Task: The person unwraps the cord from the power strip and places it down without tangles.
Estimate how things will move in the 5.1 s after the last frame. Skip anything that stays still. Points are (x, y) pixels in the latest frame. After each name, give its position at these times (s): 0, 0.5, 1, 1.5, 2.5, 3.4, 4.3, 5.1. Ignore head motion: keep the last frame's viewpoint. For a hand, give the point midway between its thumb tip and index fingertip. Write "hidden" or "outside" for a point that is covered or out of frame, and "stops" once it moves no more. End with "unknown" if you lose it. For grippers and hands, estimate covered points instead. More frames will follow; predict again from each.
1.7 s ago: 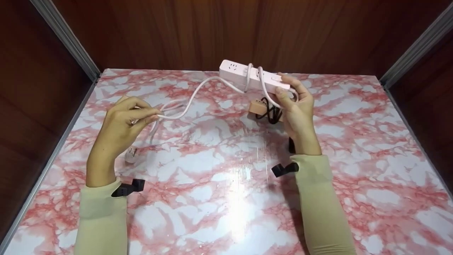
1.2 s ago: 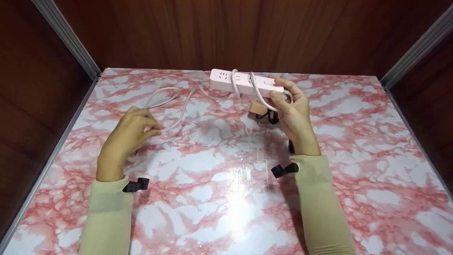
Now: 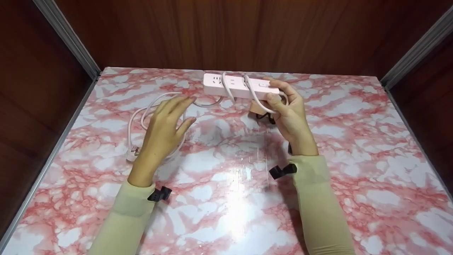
pink power strip with pink cord: (241, 86) (238, 89) (235, 91) (234, 95) (238, 94) (245, 87) (249, 83) (245, 84)
left hand: (198, 106) (203, 111) (200, 115) (197, 110) (192, 80) (193, 85) (185, 123) (175, 125)

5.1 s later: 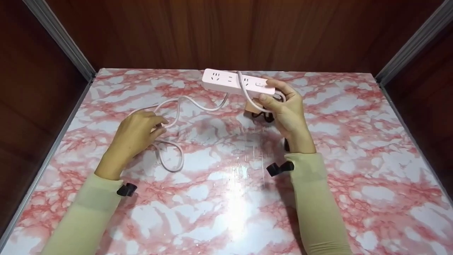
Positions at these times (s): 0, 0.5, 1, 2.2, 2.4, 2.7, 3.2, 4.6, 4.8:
pink power strip with pink cord: (239, 84) (237, 84) (237, 84) (235, 85) (234, 88) (233, 90) (231, 95) stops
left hand: (170, 125) (177, 112) (206, 108) (206, 105) (202, 101) (197, 90) (189, 71) (180, 129) (182, 135)
right hand: (266, 87) (266, 89) (265, 89) (266, 90) (265, 91) (263, 92) (260, 95) (258, 93) (254, 95)

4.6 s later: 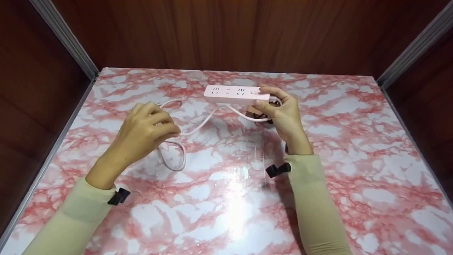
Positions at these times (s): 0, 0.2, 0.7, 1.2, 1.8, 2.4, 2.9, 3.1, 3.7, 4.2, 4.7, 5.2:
pink power strip with pink cord: (236, 95) (234, 97) (218, 102) (205, 100) (197, 98) (196, 99) (189, 99) (182, 98) (168, 97) stops
left hand: (183, 129) (184, 134) (179, 138) (170, 141) (173, 147) (173, 142) (168, 141) (167, 140) (166, 138) (162, 130) (169, 120) (200, 113)
right hand: (260, 95) (257, 96) (236, 99) (221, 96) (217, 93) (224, 99) (217, 103) (210, 101) (196, 91) (201, 88) (272, 85) (310, 101)

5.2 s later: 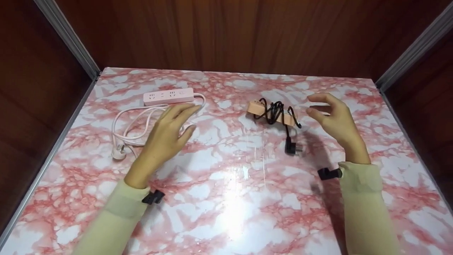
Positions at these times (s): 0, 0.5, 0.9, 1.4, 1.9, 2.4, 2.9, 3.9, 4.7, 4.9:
orange power strip with black cord: (272, 113) (272, 113) (272, 113) (272, 113) (272, 114) (272, 113) (271, 113) (277, 102) (279, 98) (278, 108)
left hand: (201, 113) (224, 109) (231, 111) (233, 113) (232, 113) (232, 112) (232, 112) (233, 114) (226, 109) (224, 108)
right hand: (310, 102) (310, 104) (301, 109) (296, 113) (294, 113) (290, 114) (289, 115) (298, 105) (307, 100) (308, 106)

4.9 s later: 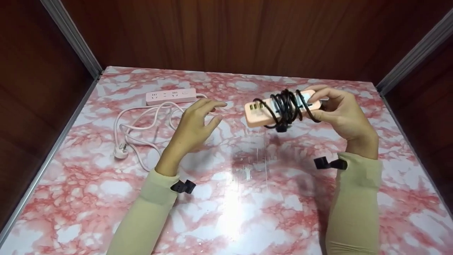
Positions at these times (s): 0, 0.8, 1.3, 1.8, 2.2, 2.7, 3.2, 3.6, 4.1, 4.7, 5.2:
orange power strip with black cord: (282, 109) (291, 144) (280, 150) (278, 147) (276, 139) (273, 141) (267, 144) (263, 148) stops
left hand: (228, 108) (230, 111) (239, 119) (244, 123) (241, 120) (241, 119) (248, 119) (251, 123) (253, 129) (250, 129) (247, 126)
right hand: (312, 107) (318, 131) (307, 135) (305, 133) (305, 130) (302, 132) (297, 134) (291, 136) stops

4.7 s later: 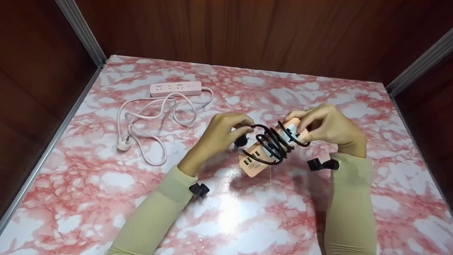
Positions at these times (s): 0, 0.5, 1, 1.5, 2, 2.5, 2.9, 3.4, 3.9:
orange power strip with black cord: (273, 146) (271, 145) (270, 144) (269, 142) (267, 129) (266, 116) (271, 103) (280, 85) (286, 76)
left hand: (257, 126) (255, 123) (253, 121) (250, 117) (243, 108) (239, 102) (240, 103) (248, 116) (247, 130)
right hand: (303, 136) (301, 135) (299, 134) (297, 131) (293, 122) (290, 108) (295, 98) (305, 87) (315, 81)

